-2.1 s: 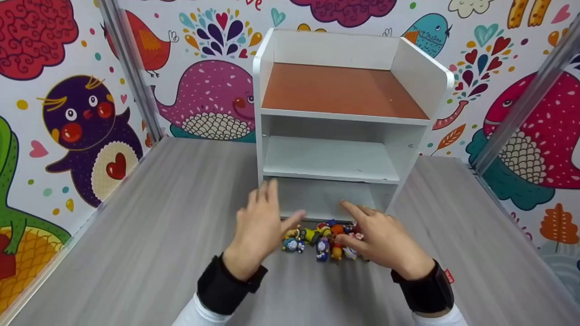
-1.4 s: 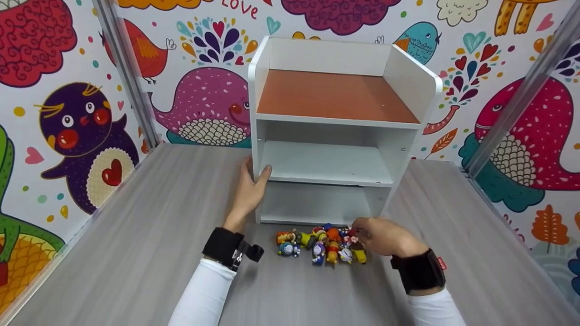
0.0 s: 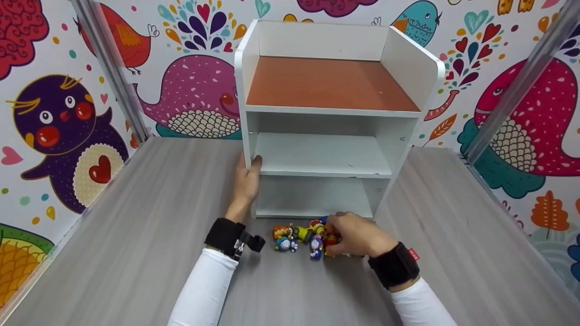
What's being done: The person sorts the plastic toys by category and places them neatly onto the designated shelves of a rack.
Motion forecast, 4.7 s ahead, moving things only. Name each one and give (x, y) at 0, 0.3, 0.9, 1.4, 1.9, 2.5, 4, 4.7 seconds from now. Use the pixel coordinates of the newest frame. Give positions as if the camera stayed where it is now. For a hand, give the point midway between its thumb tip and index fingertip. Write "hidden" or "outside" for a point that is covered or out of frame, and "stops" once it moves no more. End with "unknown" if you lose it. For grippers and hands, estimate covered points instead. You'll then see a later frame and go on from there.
yellow Winnie the Pooh figure: (331, 243) (329, 246) (327, 246) (333, 223) (351, 206) (351, 202) (355, 195) (357, 199)
right hand: (329, 248) (327, 253) (326, 249) (327, 231) (342, 213) (347, 207) (349, 199) (352, 201)

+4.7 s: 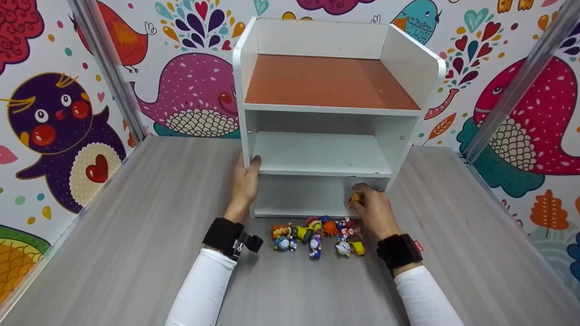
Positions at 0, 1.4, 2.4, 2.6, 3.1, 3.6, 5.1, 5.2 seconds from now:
right hand: (352, 200) (351, 204) (352, 202) (350, 203) (286, 225) (280, 243) (283, 231) (283, 230)

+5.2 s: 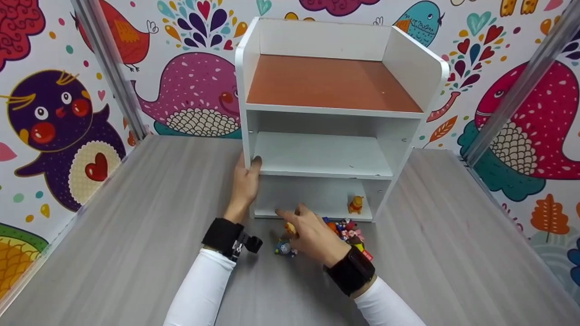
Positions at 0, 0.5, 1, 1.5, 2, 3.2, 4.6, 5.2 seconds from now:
orange Tigger figure: (290, 228) (297, 221) (298, 219) (306, 210) (312, 205) (334, 197) (341, 203) (340, 204)
right hand: (283, 232) (291, 219) (292, 219) (305, 214) (307, 210) (333, 200) (338, 207) (338, 207)

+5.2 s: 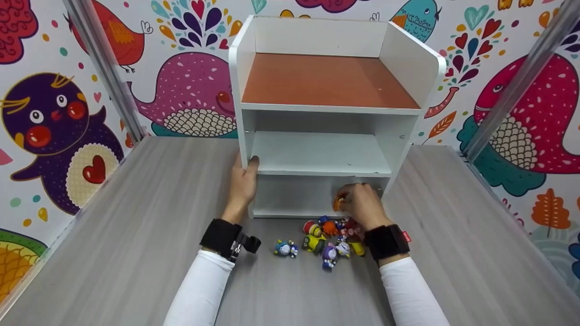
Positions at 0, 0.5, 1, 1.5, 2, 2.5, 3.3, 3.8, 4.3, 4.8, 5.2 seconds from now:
right hand: (337, 205) (338, 206) (339, 207) (338, 207) (338, 207) (339, 205) (353, 227) (349, 234) (347, 241) (346, 242) (342, 239)

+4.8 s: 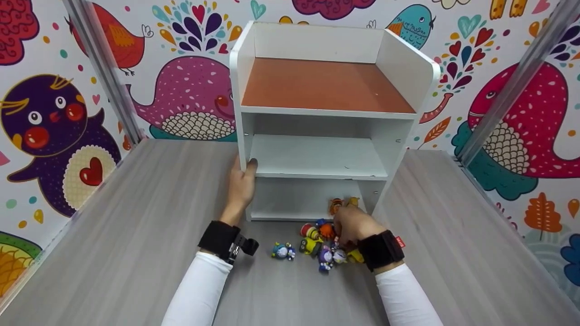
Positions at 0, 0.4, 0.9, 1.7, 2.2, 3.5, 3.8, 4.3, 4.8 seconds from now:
pink Piglet figure: (338, 238) (336, 236) (330, 227) (325, 217) (323, 213) (326, 200) (325, 202) (323, 204) (328, 202)
right hand: (343, 244) (340, 241) (331, 235) (326, 224) (321, 219) (325, 202) (324, 203) (325, 200) (326, 198)

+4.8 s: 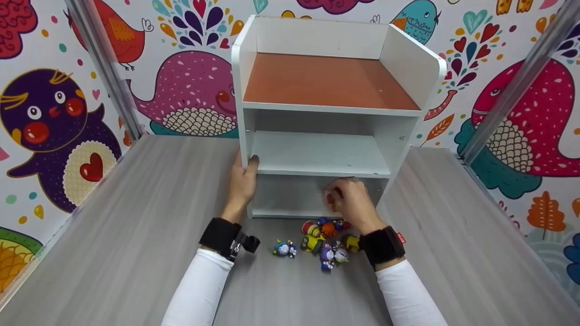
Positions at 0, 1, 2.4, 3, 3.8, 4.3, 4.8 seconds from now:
pink Piglet figure: (330, 199) hidden (317, 183) (319, 199) (322, 205) stops
right hand: (328, 195) (322, 193) (314, 190) (317, 194) (319, 205) stops

